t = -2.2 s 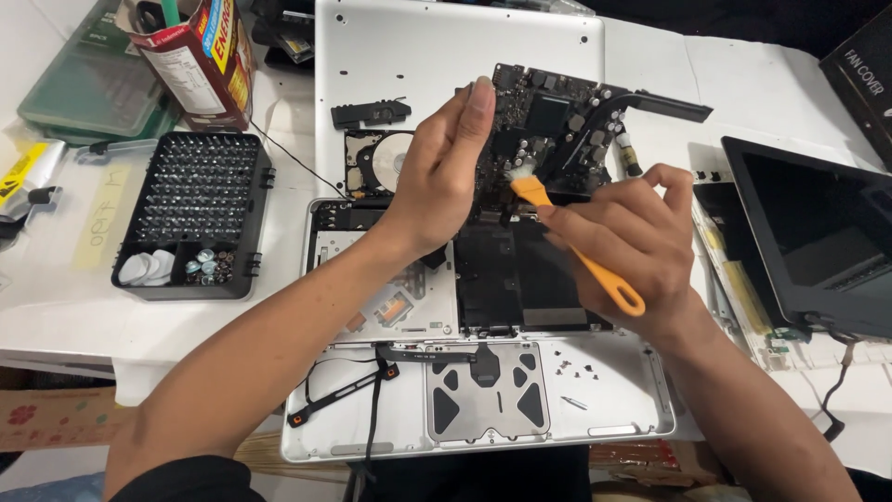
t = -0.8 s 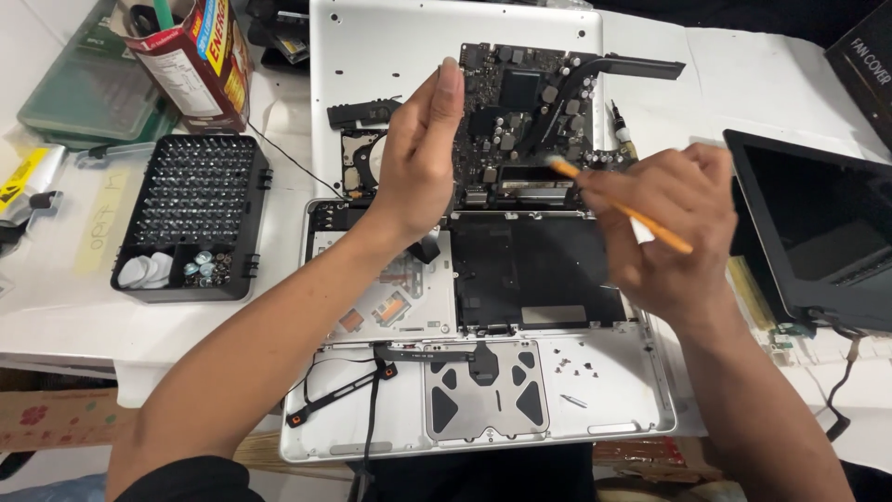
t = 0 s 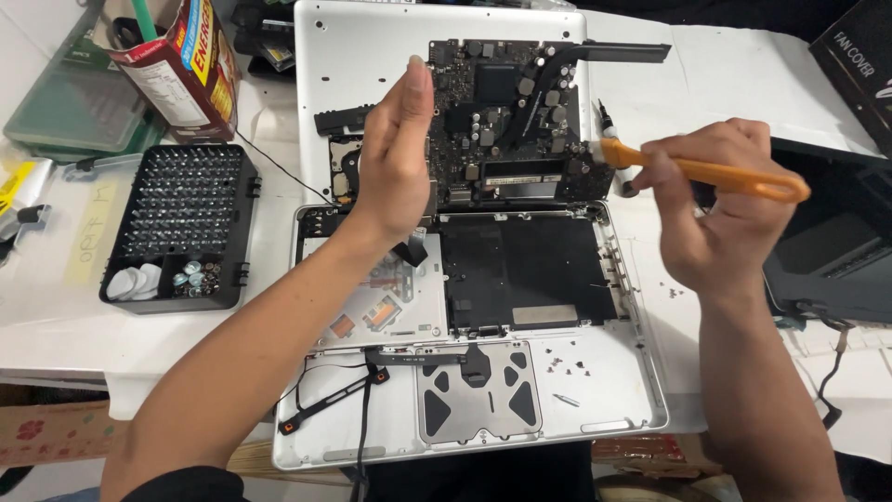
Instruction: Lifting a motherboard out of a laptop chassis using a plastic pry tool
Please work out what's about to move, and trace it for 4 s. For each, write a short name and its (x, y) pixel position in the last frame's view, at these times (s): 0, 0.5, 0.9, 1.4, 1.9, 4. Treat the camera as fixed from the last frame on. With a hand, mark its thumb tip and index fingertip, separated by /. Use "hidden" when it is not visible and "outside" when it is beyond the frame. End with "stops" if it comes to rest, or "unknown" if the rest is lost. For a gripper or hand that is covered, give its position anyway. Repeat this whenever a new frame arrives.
black laptop motherboard: (505, 128) (512, 128) (484, 111) (505, 129) (507, 128) (522, 140)
orange plastic brush: (704, 170) (689, 167) (733, 161) (747, 150) (711, 159) hidden
left hand: (417, 78)/(426, 48) (420, 76)/(448, 130) (375, 67)/(371, 43) (407, 78)/(417, 48) (406, 80)/(410, 47) (445, 85)/(469, 72)
right hand: (658, 152)/(647, 166) (645, 164)/(635, 182) (677, 154)/(675, 179) (690, 140)/(677, 158) (671, 159)/(659, 167) unknown

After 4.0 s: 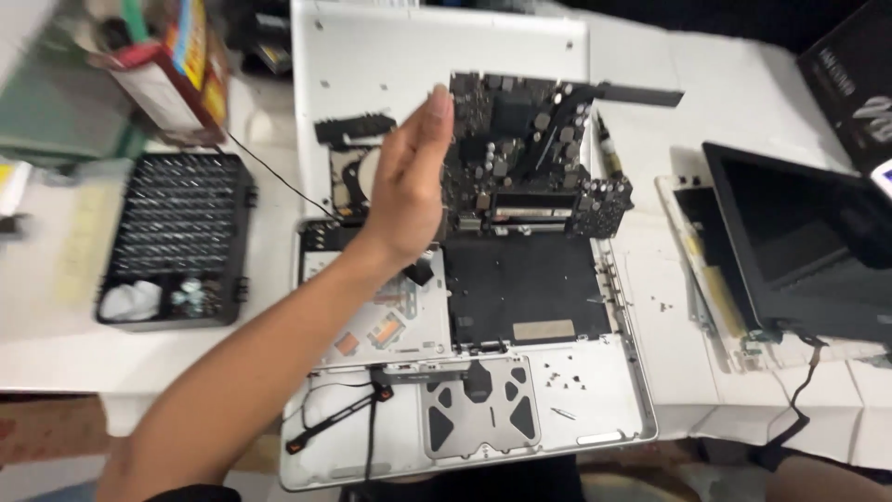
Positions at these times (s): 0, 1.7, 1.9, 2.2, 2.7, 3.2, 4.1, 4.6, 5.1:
black laptop motherboard: (527, 158) (520, 196) (523, 190) (528, 199) (532, 203) (535, 216) (520, 272) stops
orange plastic brush: hidden hidden hidden (612, 193) (599, 214) (623, 224) (594, 248) (617, 238) (586, 221)
left hand: (443, 103)/(470, 79) (476, 129)/(457, 115) (474, 125)/(450, 110) (487, 144)/(459, 122) (493, 148)/(464, 124) (510, 171)/(505, 172) (483, 211)/(474, 226) (480, 218)/(474, 222) (451, 163)/(442, 155)

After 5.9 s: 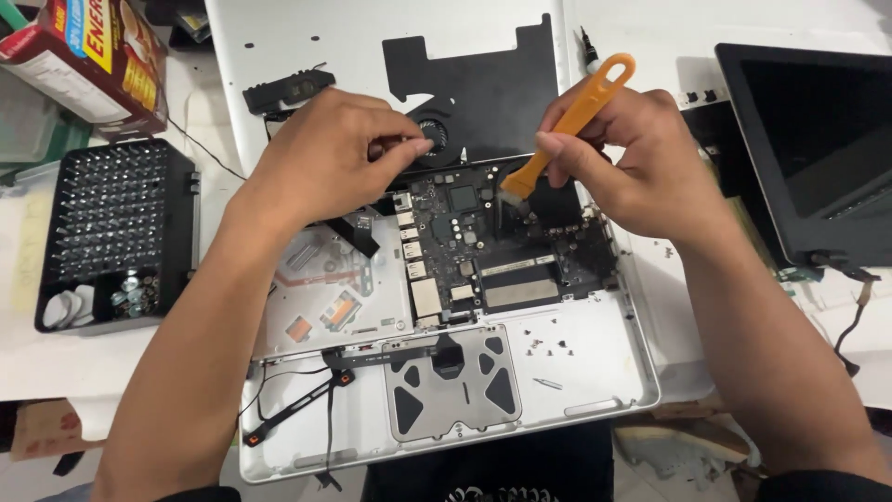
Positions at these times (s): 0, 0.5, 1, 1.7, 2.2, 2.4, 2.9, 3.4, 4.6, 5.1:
orange plastic brush: (569, 128) (566, 156) (552, 157) (601, 190) (617, 200) (635, 147) (633, 165) (615, 174) (576, 169) (597, 165)
left hand: (422, 144)/(423, 148) (430, 157)/(428, 160) (432, 158)/(429, 160) (445, 185)/(431, 164) (440, 193)/(432, 158) (442, 194)/(433, 161) (443, 194)/(434, 163) (421, 195)/(439, 178) stops
right hand: (539, 141)/(543, 143) (543, 168)/(538, 169) (533, 166)/(528, 161) (577, 200)/(603, 219) (597, 216)/(590, 224) (616, 156)/(613, 159) (611, 175)/(606, 175) (597, 193)/(583, 192) (549, 180)/(552, 191) (570, 178)/(567, 178)

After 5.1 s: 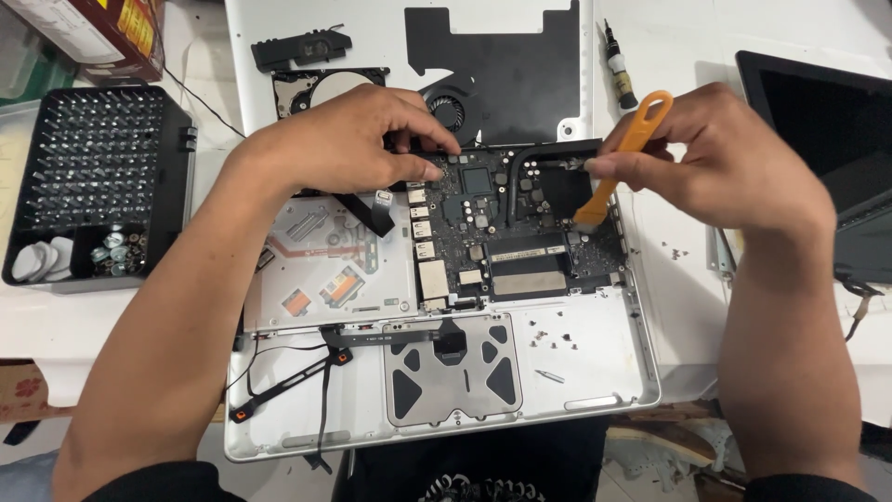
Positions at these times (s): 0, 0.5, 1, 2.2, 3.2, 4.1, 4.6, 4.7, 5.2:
orange plastic brush: (623, 159) (635, 149) (610, 143) (584, 133) (585, 152) (571, 182) (564, 187) (547, 198) (549, 165)
right hand: (595, 171)/(589, 171) (603, 157)/(601, 161) (580, 150)/(586, 157) (552, 136)/(557, 139) (556, 159)/(560, 162) (549, 192)/(547, 198) (546, 200)/(541, 206) (526, 212)/(519, 211) (523, 173)/(518, 175)

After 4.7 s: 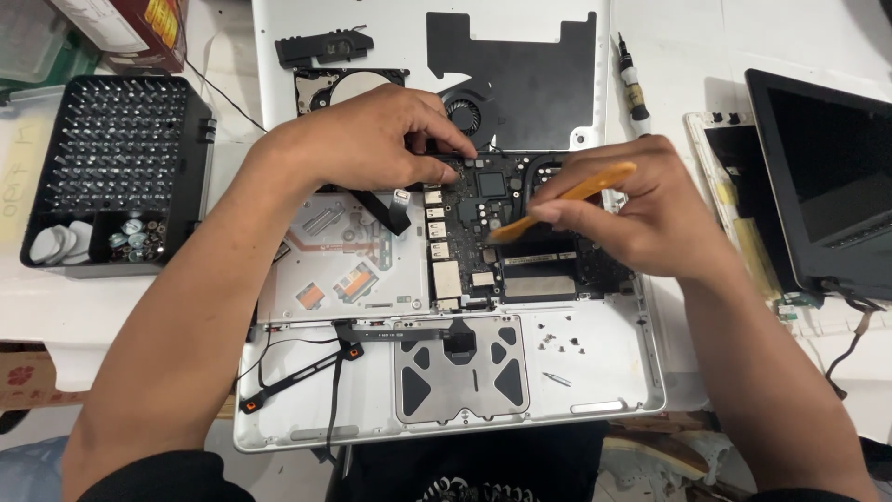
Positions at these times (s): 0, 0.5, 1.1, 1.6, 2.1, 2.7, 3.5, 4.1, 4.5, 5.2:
orange plastic brush: (563, 201) (567, 169) (556, 181) (540, 195) (549, 189) (571, 153) (556, 153) (528, 173) (527, 192) (528, 203)
left hand: (455, 179)/(475, 164) (455, 180)/(474, 163) (454, 180)/(475, 162) (455, 178)/(475, 163) (456, 180)/(475, 163) (454, 181)/(474, 160) (454, 178)/(473, 164) (427, 153)/(467, 158) (426, 150)/(466, 157) (433, 151)/(466, 155)
right hand: (542, 214)/(535, 213) (541, 176)/(535, 178) (537, 190)/(526, 186) (522, 208)/(514, 200) (533, 197)/(525, 198) (548, 154)/(541, 153) (537, 163)/(528, 154) (515, 192)/(501, 166) (510, 209)/(497, 188) (516, 222)/(496, 203)

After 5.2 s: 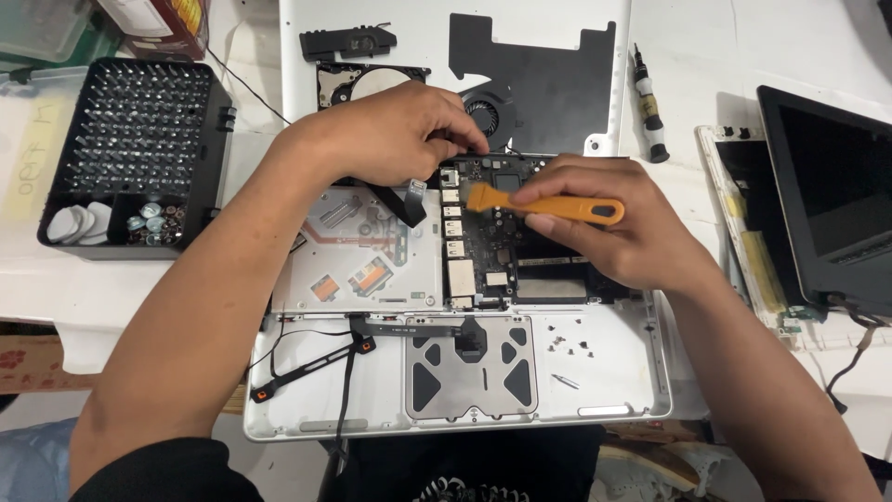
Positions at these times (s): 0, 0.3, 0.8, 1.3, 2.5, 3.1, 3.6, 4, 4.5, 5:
orange plastic brush: (546, 204) (553, 197) (557, 212) (563, 193) (564, 229) (562, 225) (572, 226) (559, 221) (564, 248) (562, 244)
right hand: (533, 223)/(514, 203) (540, 217)/(521, 195) (544, 228)/(522, 215) (546, 207)/(531, 195) (547, 238)/(530, 238) (543, 236)/(528, 234) (548, 232)/(539, 239) (537, 226)/(525, 226) (543, 262)/(524, 261) (551, 253)/(529, 261)

